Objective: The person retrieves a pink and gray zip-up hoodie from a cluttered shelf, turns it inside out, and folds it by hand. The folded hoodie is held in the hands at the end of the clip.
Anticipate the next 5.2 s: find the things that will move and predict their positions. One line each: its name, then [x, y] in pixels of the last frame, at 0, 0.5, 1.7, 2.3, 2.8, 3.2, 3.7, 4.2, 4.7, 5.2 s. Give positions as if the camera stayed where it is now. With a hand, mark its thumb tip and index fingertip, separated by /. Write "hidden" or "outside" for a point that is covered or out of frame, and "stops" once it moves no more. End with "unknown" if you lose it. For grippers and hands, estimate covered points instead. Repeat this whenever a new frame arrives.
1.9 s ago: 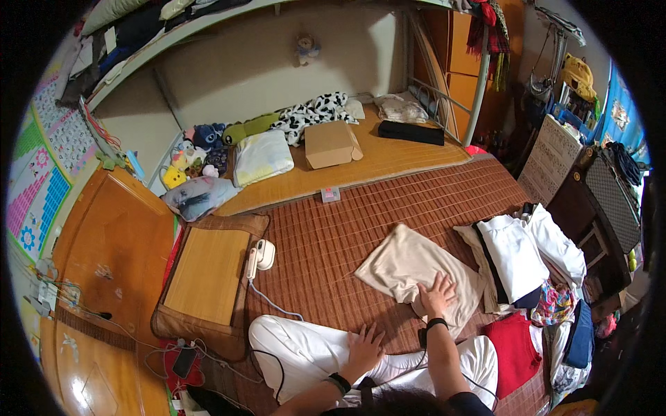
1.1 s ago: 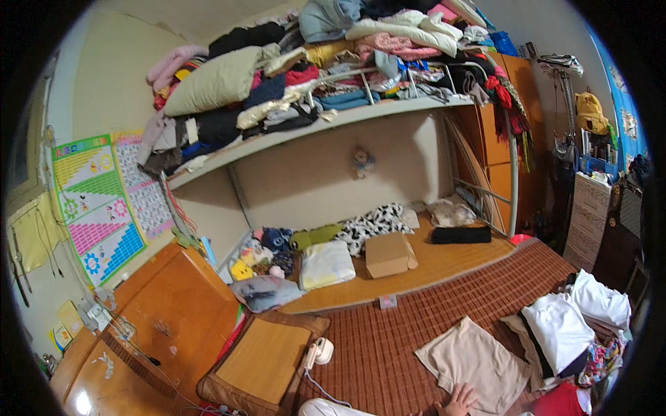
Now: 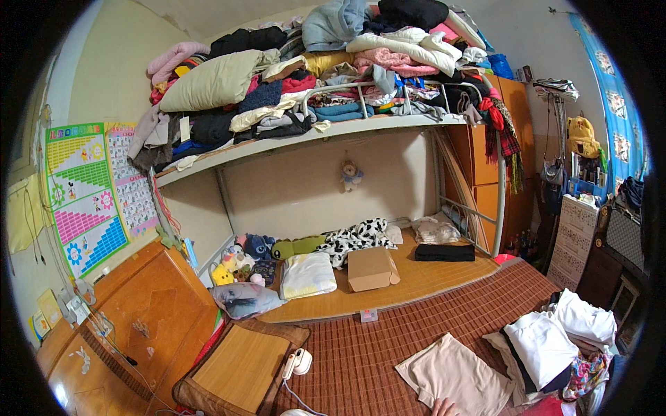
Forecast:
left hand: outside outside [377, 396]/[383, 388] [381, 354]/[386, 355] [382, 272]/[386, 272] [357, 194]/[360, 198] [289, 216]/[292, 221] [318, 194]/[320, 199] [312, 97]/[313, 97] [324, 93]/[318, 102]
right hand: outside/[440, 401] outside/[441, 400] [464, 374]/[462, 369] [441, 343]/[437, 341] [477, 300]/[475, 298] [490, 238]/[485, 239] [391, 165]/[388, 163] [364, 126]/[357, 118] [359, 73]/[353, 64] [347, 111]/[342, 90]

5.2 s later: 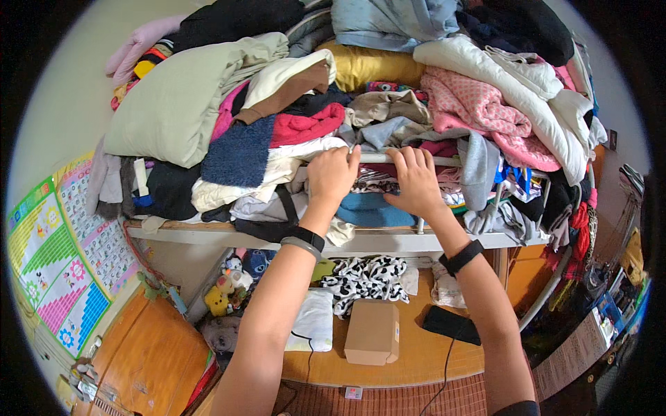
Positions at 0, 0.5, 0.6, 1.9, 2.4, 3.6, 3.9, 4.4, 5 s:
gray sweater with orange and black stripes: [354, 135] [354, 135] [354, 135] [354, 135] [354, 135] [354, 135] [354, 135] [354, 135] [377, 181]
left hand: [357, 149]/[344, 161] [356, 149]/[343, 158] [356, 149]/[343, 158] [357, 168]/[351, 185] [357, 180]/[354, 193] [347, 179]/[343, 188] [346, 176]/[343, 185] [349, 177]/[345, 186] [362, 198]/[351, 179]
right hand: [391, 192]/[391, 152] [385, 187]/[393, 150] [385, 187]/[394, 150] [391, 202]/[402, 173] [391, 210]/[405, 187] [390, 199]/[394, 181] [390, 193]/[393, 177] [392, 195]/[393, 177] [381, 186]/[390, 172]

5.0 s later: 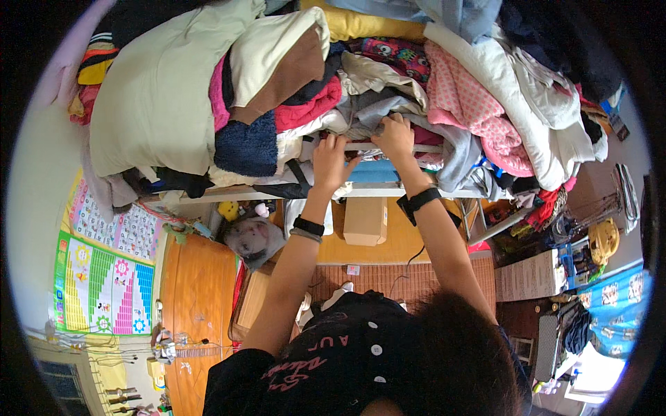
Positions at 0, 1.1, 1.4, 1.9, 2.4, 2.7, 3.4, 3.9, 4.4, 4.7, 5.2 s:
gray sweater with orange and black stripes: [369, 127] [371, 114] [377, 130] [398, 188] [485, 321] [452, 294] [412, 259] stops
beige and light gray garment bundle: [382, 87] [382, 87] [382, 87] [382, 87] [382, 87] [382, 87] [375, 93] [373, 111] [436, 324] [459, 356] [454, 309]
right hand: [374, 138]/[382, 123] [385, 111]/[394, 111] [402, 127]/[395, 128] [458, 236]/[453, 228] [531, 333]/[542, 328] [481, 285]/[505, 241] [382, 122]/[376, 88] [367, 128]/[385, 122] [502, 361]/[514, 349] [485, 363]/[492, 361] [503, 313]/[519, 291]

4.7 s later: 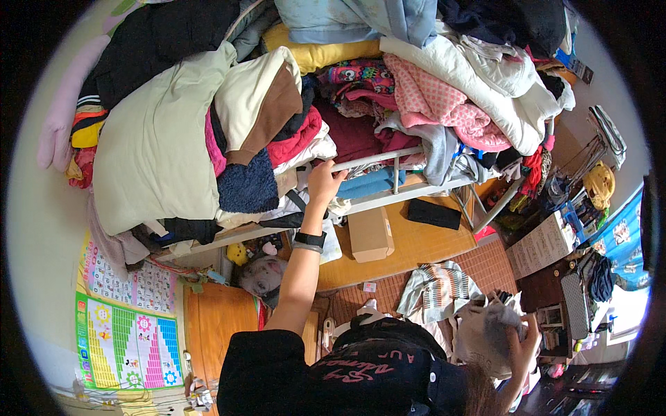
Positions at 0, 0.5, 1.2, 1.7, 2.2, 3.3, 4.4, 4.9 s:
beige and light gray garment bundle: [489, 331] [469, 285] [421, 287] stops
peach and white patterned garment: [354, 106] [354, 106] [352, 107] [355, 112] [397, 137] outside hidden hidden
right hand: [516, 330]/[521, 326] [518, 277]/[526, 253] [353, 127]/[350, 118] [348, 124]/[348, 119] [484, 166]/[481, 162] [533, 407]/[534, 405] [418, 131]/[409, 113] [429, 130]/[436, 133]

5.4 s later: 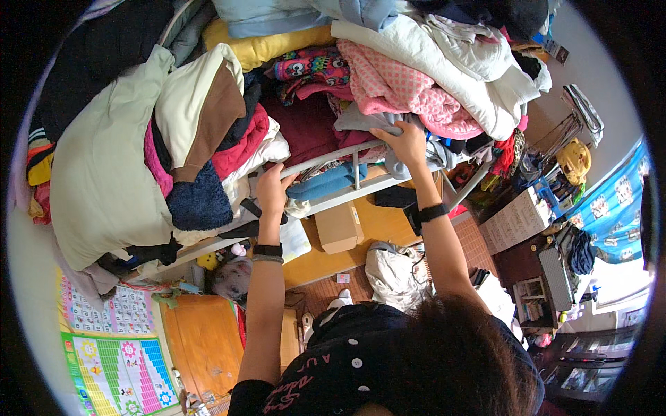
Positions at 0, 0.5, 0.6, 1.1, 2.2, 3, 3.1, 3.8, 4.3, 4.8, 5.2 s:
pink and gray zip-up hoodie: [393, 133] [424, 131] [418, 131] [426, 139] [374, 207] [388, 233] [388, 237] [372, 344] [369, 402] outside outside
left hand: [296, 173]/[282, 165] [347, 168]/[325, 131] [367, 146]/[347, 113] [376, 142]/[372, 131] [303, 255]/[325, 240] [319, 266]/[343, 260] [317, 265]/[340, 259] [319, 276]/[338, 271] [311, 365]/[308, 362] [361, 373]/[369, 371] [399, 387]/[400, 376]
right hand: [375, 132]/[394, 131] [396, 147]/[403, 166] [393, 152]/[397, 166] [407, 77]/[415, 71] [414, 125]/[415, 113] [382, 245]/[375, 247] [386, 248]/[380, 249] [391, 351]/[391, 350] [424, 398]/[425, 399] outside/[483, 415] outside

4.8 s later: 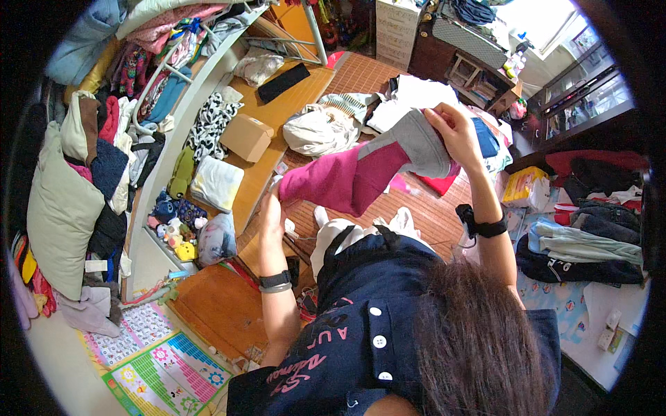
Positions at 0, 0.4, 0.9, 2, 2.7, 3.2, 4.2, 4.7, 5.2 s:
pink and gray zip-up hoodie: [369, 166] [431, 136] [460, 159] [439, 80] [300, 31] [273, 11] outside [398, 13] [398, 17]
left hand: [277, 182]/[292, 181] [328, 172]/[323, 164] [414, 177]/[425, 128] [371, 48]/[380, 31] outside outside outside outside outside
right hand: [425, 114]/[431, 121] [480, 105]/[476, 102] [507, 153]/[507, 157] [543, 102]/[551, 109] [377, 55]/[367, 61] outside outside [489, 6]/outside [493, 27]/[478, 16]

